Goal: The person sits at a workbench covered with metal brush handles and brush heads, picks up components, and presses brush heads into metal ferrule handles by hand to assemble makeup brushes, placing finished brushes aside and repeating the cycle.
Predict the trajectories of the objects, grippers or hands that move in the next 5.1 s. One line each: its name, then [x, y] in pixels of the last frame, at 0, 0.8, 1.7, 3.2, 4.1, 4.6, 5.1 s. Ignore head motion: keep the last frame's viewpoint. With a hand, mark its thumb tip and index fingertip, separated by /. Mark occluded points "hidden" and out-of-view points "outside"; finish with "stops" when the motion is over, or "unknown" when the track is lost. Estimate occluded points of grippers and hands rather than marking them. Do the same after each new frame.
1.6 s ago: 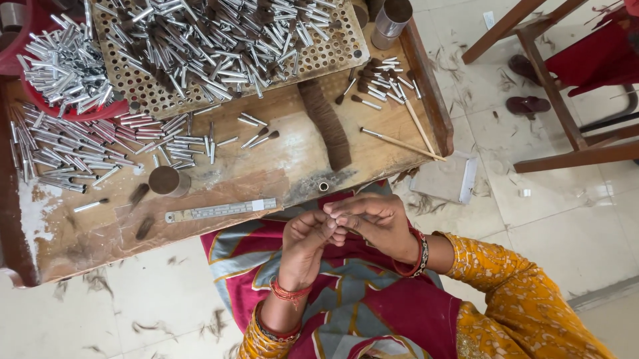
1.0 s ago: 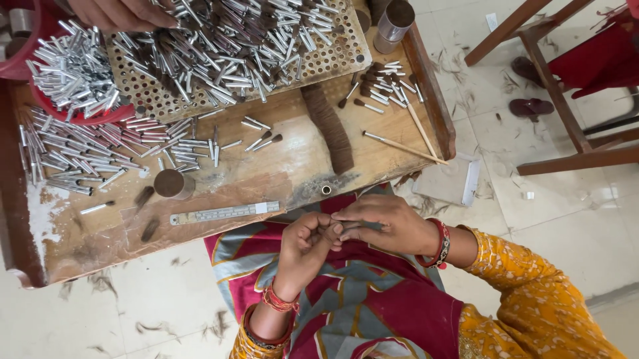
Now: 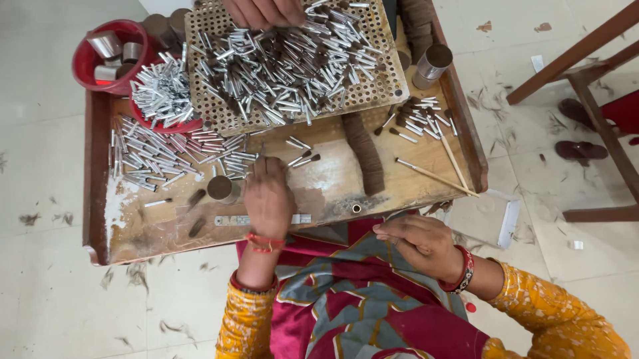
wooden stick with metal tip: [436, 177] [436, 177] [436, 177] [436, 177] [426, 169] [385, 224] [406, 210]
silver metal ferrule: [304, 187] [364, 239] [363, 235] [362, 232] [336, 210] [338, 212] [337, 207]
tuft of brown bristles: [376, 230] [371, 241] [370, 237] [372, 234] hidden hidden [333, 202]
left hand: [283, 174]/[280, 168] [355, 236]/[355, 231] [355, 235]/[352, 231] [353, 234]/[351, 231] [339, 216]/[339, 208] stops
right hand: [387, 236]/[379, 229] [380, 240]/[378, 233] [376, 243]/[369, 228] [374, 256]/[372, 223] [423, 180]/[420, 161] [398, 233]/[373, 219] [409, 220]/[388, 203]

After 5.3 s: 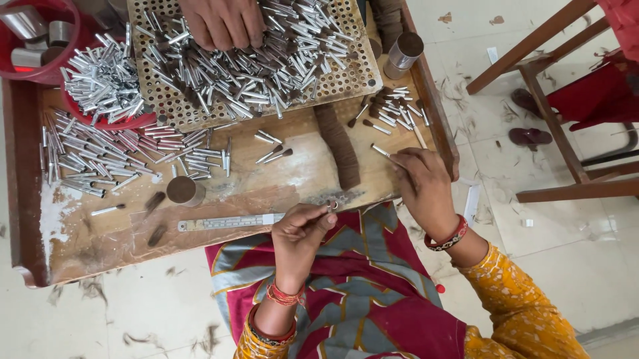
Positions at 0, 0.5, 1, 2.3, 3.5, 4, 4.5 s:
silver metal ferrule: [329, 206] [342, 220] [345, 221] [330, 226] [346, 228] [341, 212] [301, 223]
tuft of brown bristles: [326, 203] [342, 218] [345, 219] [327, 224] hidden hidden hidden
left hand: [329, 218]/[326, 208] [344, 232]/[341, 223] [347, 232]/[344, 224] [333, 234]/[330, 225] unknown
right hand: [400, 171]/[394, 160] [348, 222]/[348, 216] [349, 216]/[352, 214] [346, 234]/[345, 224] [357, 226]/[355, 222] [368, 225]/[364, 228] [359, 243]/[358, 236]

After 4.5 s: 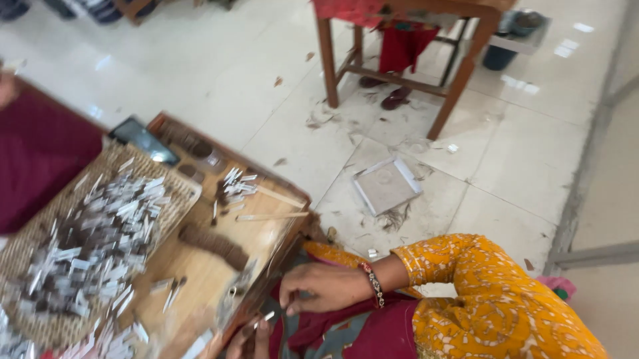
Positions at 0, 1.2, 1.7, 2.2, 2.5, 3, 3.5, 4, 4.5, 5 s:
steel ruler: [198, 346] outside outside outside outside outside stops
silver metal ferrule: [269, 316] [261, 340] [260, 340] [260, 336] [256, 236] [247, 238] stops
tuft of brown bristles: hidden [252, 349] [252, 349] [248, 344] [245, 237] [236, 231] stops
tuft of brown bristles: hidden hidden hidden hidden hidden hidden [271, 270] [270, 271] [271, 284] [277, 298]
left hand: [265, 331]/[262, 323] outside outside outside outside/[215, 357] [257, 272]/[252, 265] [268, 276]/[256, 270] [272, 277]/[258, 272] [241, 285]/[229, 287] [265, 326]/[255, 321]
right hand: [288, 315]/[288, 308] [276, 337]/[256, 343] [278, 337]/[256, 344] [276, 332]/[256, 335] [273, 245]/[257, 239] [293, 265]/[270, 272] [284, 280]/[276, 276] [286, 277]/[274, 277] [287, 283]/[276, 282] [294, 296]/[280, 292]

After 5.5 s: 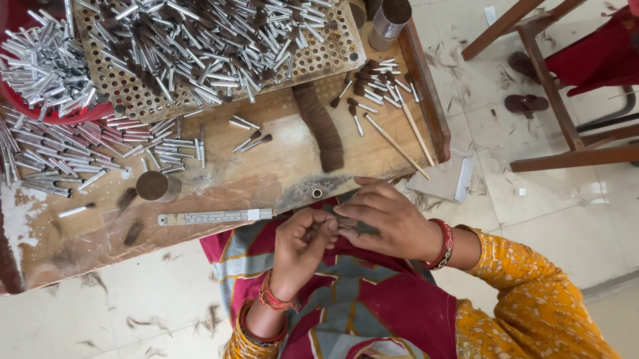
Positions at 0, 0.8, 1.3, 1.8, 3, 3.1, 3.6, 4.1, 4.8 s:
small brass cup mould: [316, 193] [322, 196] [325, 197] [322, 206] [327, 190] [329, 191] [338, 191] [334, 195] [331, 193]
tuft of brown bristles: [332, 212] [330, 196] [326, 195] [324, 203] [327, 188] [330, 190] [339, 190] [334, 193] [331, 192]
left hand: [332, 223]/[333, 221] [319, 204]/[312, 190] [321, 204]/[319, 193] [322, 209]/[304, 188] [220, 340]/[190, 337] [226, 337]/[199, 330] [230, 343]/[208, 308] [335, 208]/[320, 193] [336, 204]/[321, 191]
right hand: [349, 234]/[341, 212] [343, 197]/[338, 190] [336, 204]/[329, 190] [337, 219]/[322, 194] [334, 197]/[326, 182] [332, 199]/[325, 185] [336, 200]/[330, 186] [340, 202]/[330, 186] [342, 203]/[331, 187]

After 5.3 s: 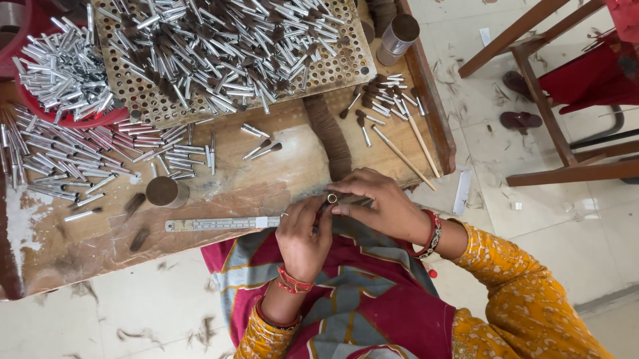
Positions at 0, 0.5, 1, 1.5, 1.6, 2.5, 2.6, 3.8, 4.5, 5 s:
silver metal ferrule: [213, 164] [213, 164] [213, 164] [213, 164] [213, 164] [213, 164] [213, 164] hidden hidden [338, 230]
tuft of brown bristles: [332, 197] [328, 200] [333, 220] [333, 226] [339, 224] [333, 239] [337, 242] [358, 221] [345, 212] [346, 232]
left hand: [326, 207]/[321, 196] [327, 207]/[321, 199] [327, 225]/[339, 223] [333, 231]/[339, 230] [331, 230]/[336, 228] [334, 239]/[338, 235] [336, 240]/[339, 238] [214, 166]/[201, 141] [348, 245]/[345, 234] [327, 225]/[328, 221]
right hand: [339, 212]/[328, 187] [333, 201]/[330, 195] [347, 221]/[340, 216] [346, 231]/[340, 224] [357, 222]/[349, 215] [354, 244]/[339, 235] [356, 244]/[342, 237] [370, 227]/[361, 218] [355, 214]/[351, 207] [358, 234]/[354, 226]

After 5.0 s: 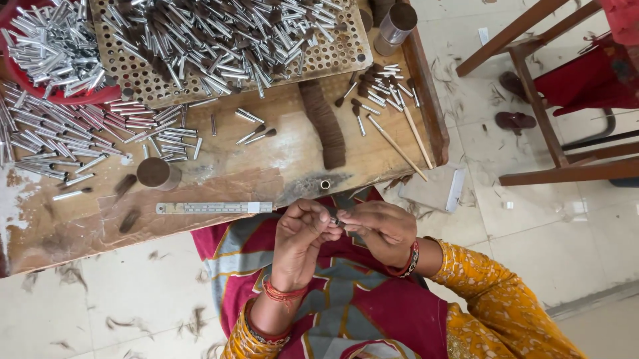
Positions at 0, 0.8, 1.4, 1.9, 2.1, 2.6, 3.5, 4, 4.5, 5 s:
wooden stick with metal tip: [397, 148] [397, 148] [397, 148] [397, 148] [397, 148] [397, 148] [397, 148] [397, 147] [357, 209] [392, 174]
silver metal ferrule: [332, 221] [329, 222] [330, 219] [328, 218] [331, 218] [333, 219] [334, 215] [295, 195] [305, 196] [306, 194]
tuft of brown bristles: [340, 222] [335, 222] [337, 220] [341, 221] [340, 220] [343, 220] hidden hidden hidden [300, 187]
left hand: [322, 216]/[322, 211] [319, 214]/[318, 212] [320, 216]/[318, 212] [320, 218]/[316, 213] [323, 219]/[318, 212] [322, 219]/[320, 214] [333, 220]/[331, 207] [298, 201]/[295, 193] [304, 203]/[303, 195] [309, 203]/[305, 190]
right hand: [352, 224]/[349, 217] [343, 226]/[338, 216] [343, 227]/[334, 211] [344, 237]/[338, 199] [348, 230]/[341, 210] [348, 233]/[344, 206] [350, 225]/[347, 211] [392, 157]/[390, 136] [364, 216]/[341, 203] [387, 180]/[375, 164]

